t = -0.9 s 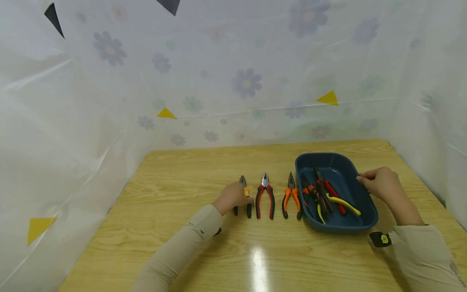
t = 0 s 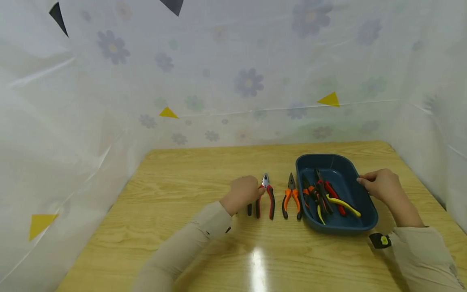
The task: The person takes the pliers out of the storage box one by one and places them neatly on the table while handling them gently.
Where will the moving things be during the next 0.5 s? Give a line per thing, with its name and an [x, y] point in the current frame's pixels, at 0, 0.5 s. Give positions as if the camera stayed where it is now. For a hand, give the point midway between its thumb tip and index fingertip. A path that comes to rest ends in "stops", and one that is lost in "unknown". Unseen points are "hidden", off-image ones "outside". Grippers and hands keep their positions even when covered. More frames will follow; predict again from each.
left hand: [261, 194] [294, 179]

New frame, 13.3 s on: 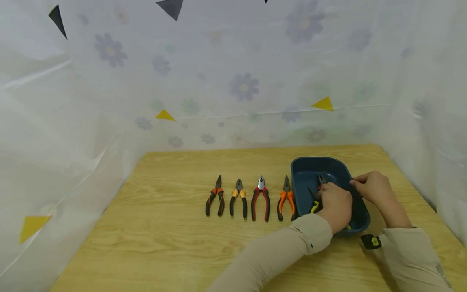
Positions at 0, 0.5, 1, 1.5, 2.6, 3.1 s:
left hand: [348, 202] [345, 208] [341, 206] [343, 205] [336, 188] [331, 185]

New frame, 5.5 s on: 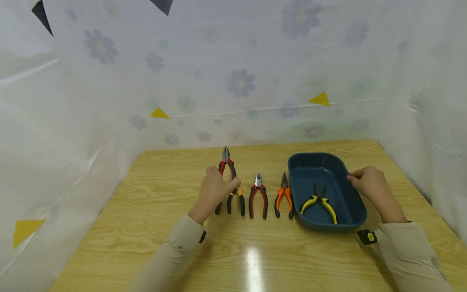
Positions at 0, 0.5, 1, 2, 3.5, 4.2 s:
red and black combination pliers: [226, 163] [202, 166] [192, 173] [194, 181] stops
left hand: [231, 177] [207, 177] [194, 183] [195, 190] [197, 200] [235, 184]

